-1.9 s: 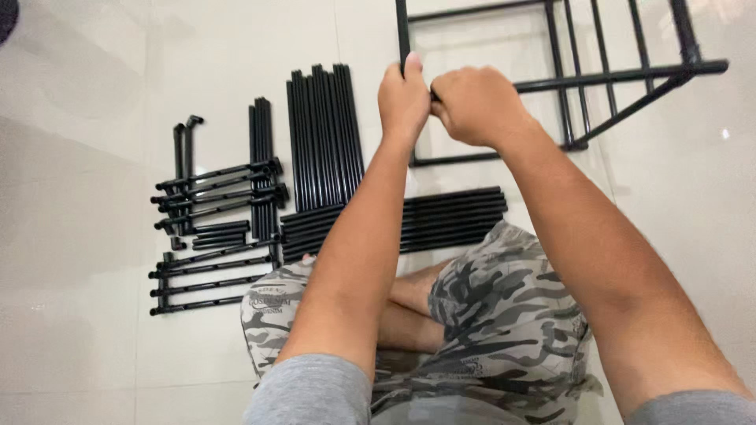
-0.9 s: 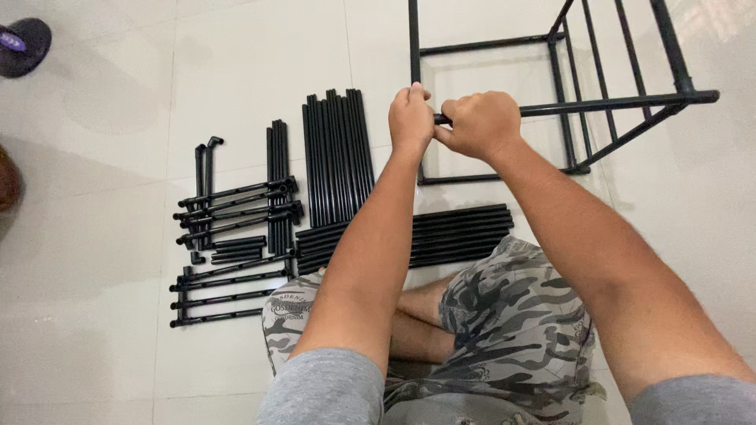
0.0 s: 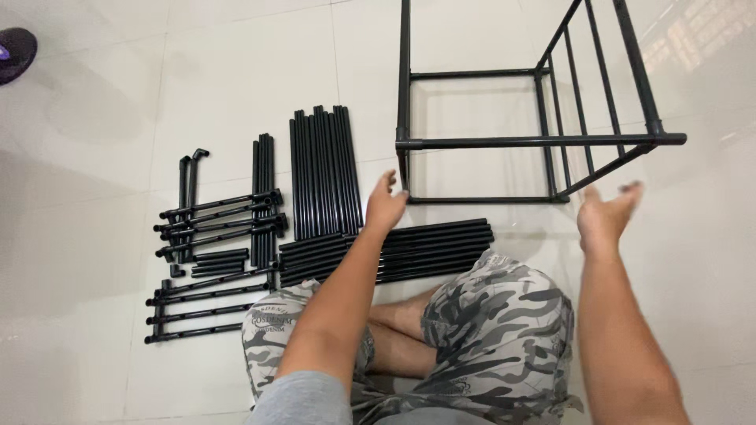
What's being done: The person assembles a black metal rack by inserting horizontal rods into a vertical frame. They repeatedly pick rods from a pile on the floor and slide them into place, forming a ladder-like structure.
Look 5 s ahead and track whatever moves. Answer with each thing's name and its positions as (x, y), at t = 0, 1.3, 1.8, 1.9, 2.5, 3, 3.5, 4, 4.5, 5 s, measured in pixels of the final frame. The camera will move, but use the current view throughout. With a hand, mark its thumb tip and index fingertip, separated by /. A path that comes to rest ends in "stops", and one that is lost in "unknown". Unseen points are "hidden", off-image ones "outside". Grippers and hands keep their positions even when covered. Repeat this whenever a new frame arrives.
black ladder-like shelf panel: (404, 89) (367, 88) (373, 93) (373, 93) (373, 95) (372, 118) (393, 104) (394, 88) (386, 91) (381, 104)
black rack frame with shelf and four legs: (567, 94) (555, 71) (554, 92) (553, 92) (557, 99) (563, 118) (583, 97) (574, 89) (568, 92) (554, 115)
left hand: (402, 191)/(392, 173) (374, 60)/(365, 70) (405, 123)/(412, 119) (401, 123)/(408, 118) (402, 124)/(409, 129) (365, 162)/(353, 138) (404, 202)/(401, 201) (407, 162)/(410, 168) (406, 165)/(403, 163) (399, 151)/(396, 152)
right hand: (588, 188)/(640, 179) (449, 120)/(452, 95) (413, 148)/(419, 156) (411, 146)/(418, 155) (411, 145)/(423, 157) (393, 201)/(403, 170) (425, 232)/(426, 208) (417, 214)/(427, 207) (414, 196)/(423, 189) (410, 183)/(419, 179)

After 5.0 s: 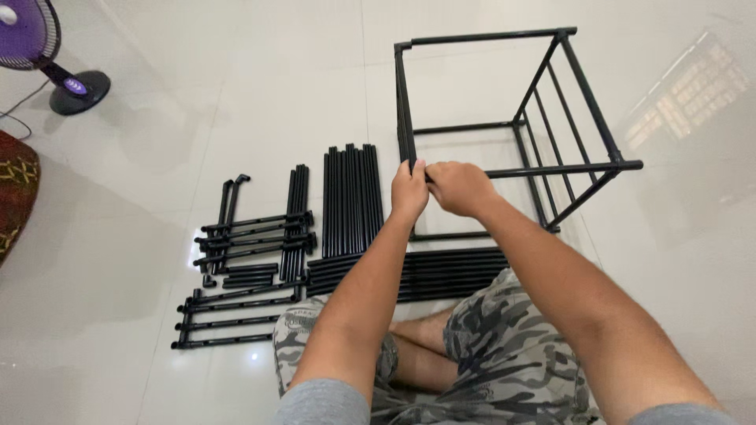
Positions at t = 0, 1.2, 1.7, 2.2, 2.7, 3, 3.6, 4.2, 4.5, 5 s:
black ladder-like shelf panel: (405, 124) (418, 134) (437, 157) (425, 124) (410, 101) (408, 108) (412, 110) (417, 105) (406, 103) (421, 111)
black rack frame with shelf and four legs: (549, 136) (565, 143) (582, 160) (583, 137) (569, 110) (573, 106) (575, 119) (581, 117) (596, 114) (599, 119)
left hand: (420, 158)/(416, 161) (413, 217)/(406, 204) (440, 213)/(435, 213) (438, 163)/(433, 164) (429, 137)/(431, 134) (426, 128)/(427, 132) (424, 127)/(427, 135) (421, 125)/(422, 129) (407, 121)/(413, 126) (431, 128)/(432, 131)
right hand: (427, 183)/(435, 181) (443, 240)/(448, 224) (451, 235)/(455, 223) (443, 200)/(446, 196) (436, 172)/(442, 165) (435, 160)/(438, 153) (433, 158)/(442, 153) (434, 152)/(445, 153) (433, 154)/(467, 143) (447, 195)/(451, 179)

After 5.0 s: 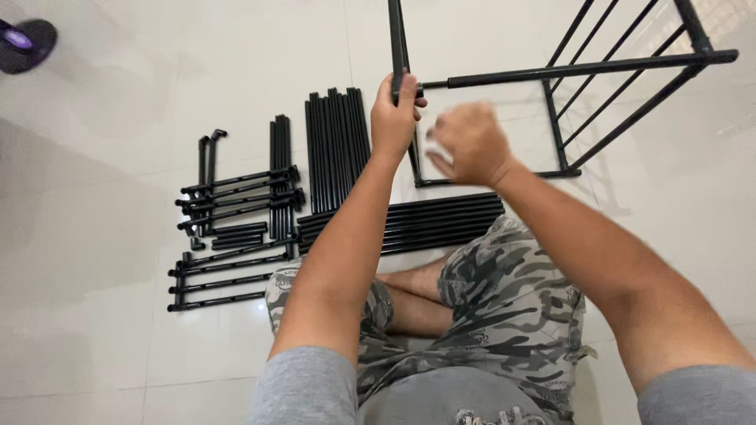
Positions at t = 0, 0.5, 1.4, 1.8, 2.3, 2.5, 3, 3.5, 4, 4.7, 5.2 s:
black ladder-like shelf panel: (400, 57) (437, 70) (431, 75) (428, 76) (423, 74) (431, 80) (465, 100) (429, 115) (411, 128) (429, 141) (427, 134)
black rack frame with shelf and four legs: (602, 53) (610, 96) (625, 138) (676, 118) (684, 160) (688, 155) (675, 158) stops
left hand: (410, 76)/(412, 80) (449, 89)/(456, 96) (443, 85)/(446, 96) (430, 96)/(445, 121) (461, 110)/(451, 131) (476, 114)/(460, 131) (479, 172)/(470, 140) (336, 171)/(337, 174) (319, 182)/(322, 177) (329, 193)/(341, 192) (306, 203)/(340, 200)
right hand: (431, 153)/(434, 135) (438, 182)/(445, 171) (443, 178)/(453, 173) (534, 124)/(539, 131) outside outside (514, 97)/(512, 104) (526, 131)/(512, 128) (504, 152)/(497, 154) (532, 166)/(517, 165) (527, 166)/(518, 173)

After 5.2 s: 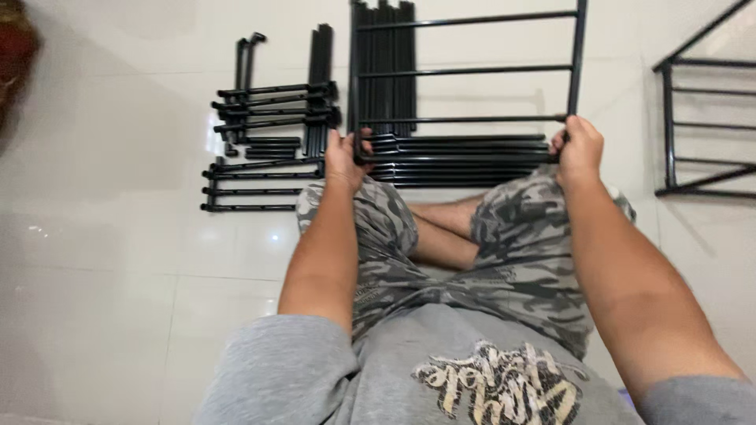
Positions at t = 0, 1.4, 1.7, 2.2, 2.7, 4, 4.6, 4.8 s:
black ladder-like shelf panel: (468, 71) (453, 79) (458, 80) (456, 78) (457, 74) (457, 77) (447, 97) (448, 99)
left hand: (332, 129)/(367, 131) (353, 137)/(359, 142) (349, 136)/(363, 137) (355, 134)/(365, 135) (357, 137)/(364, 139) (345, 132)/(357, 144) (343, 153)/(356, 163) (344, 151)/(356, 162)
right hand: (571, 116)/(559, 123) (554, 126)/(545, 123) (557, 129)/(550, 122) (559, 125)/(552, 114) (561, 128)/(554, 115) (568, 124)/(555, 137) (555, 142)/(542, 155) (553, 140)/(542, 153)

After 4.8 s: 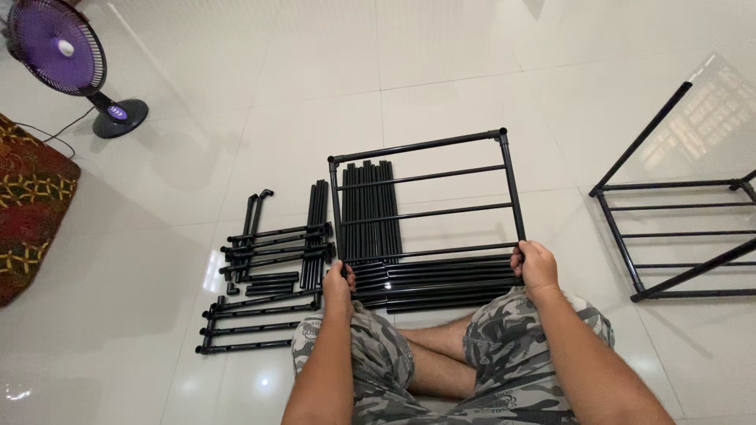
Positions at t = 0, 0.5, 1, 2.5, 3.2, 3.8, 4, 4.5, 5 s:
black ladder-like shelf panel: (425, 213) (424, 213) (430, 190) (435, 191) (433, 179) (434, 192) (437, 193) (432, 197) (447, 207)
left hand: (338, 262)/(349, 271) (337, 262)/(348, 271) (349, 253)/(362, 263) (372, 253)/(376, 252) (372, 255)/(377, 259) (368, 249)/(377, 250) (370, 255)/(379, 250) (370, 254)/(375, 250) (392, 260)/(391, 264)
right hand: (522, 242)/(515, 254) (520, 242)/(513, 253) (561, 238)/(553, 236) (518, 238)/(507, 238) (511, 244)/(507, 238) (510, 242)/(504, 237) (515, 242)/(508, 235) (508, 243)/(500, 238) (520, 239)/(515, 238)

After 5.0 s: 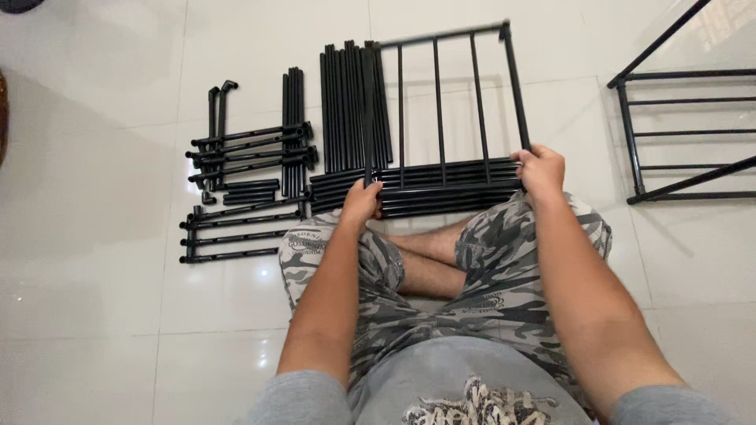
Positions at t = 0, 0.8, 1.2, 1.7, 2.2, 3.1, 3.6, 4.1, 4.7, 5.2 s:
black ladder-like shelf panel: (442, 118) (456, 125) (462, 121) (466, 121) (462, 122) (455, 131) (457, 114) stops
left hand: (381, 180)/(380, 185) (401, 178)/(397, 194) (404, 183)/(409, 191) (405, 180)/(409, 193) (402, 180)/(407, 196) (385, 179)/(376, 186) (387, 177)/(388, 177) (391, 171)/(402, 179) stops
right hand: (523, 153)/(516, 152) (465, 161)/(469, 154) (391, 170)/(396, 179) (391, 159)/(392, 168) (390, 163)/(393, 174) (526, 183)/(516, 189) (544, 153)/(531, 155) (548, 146)/(537, 150) (542, 157)/(536, 164) (541, 151)/(532, 157)

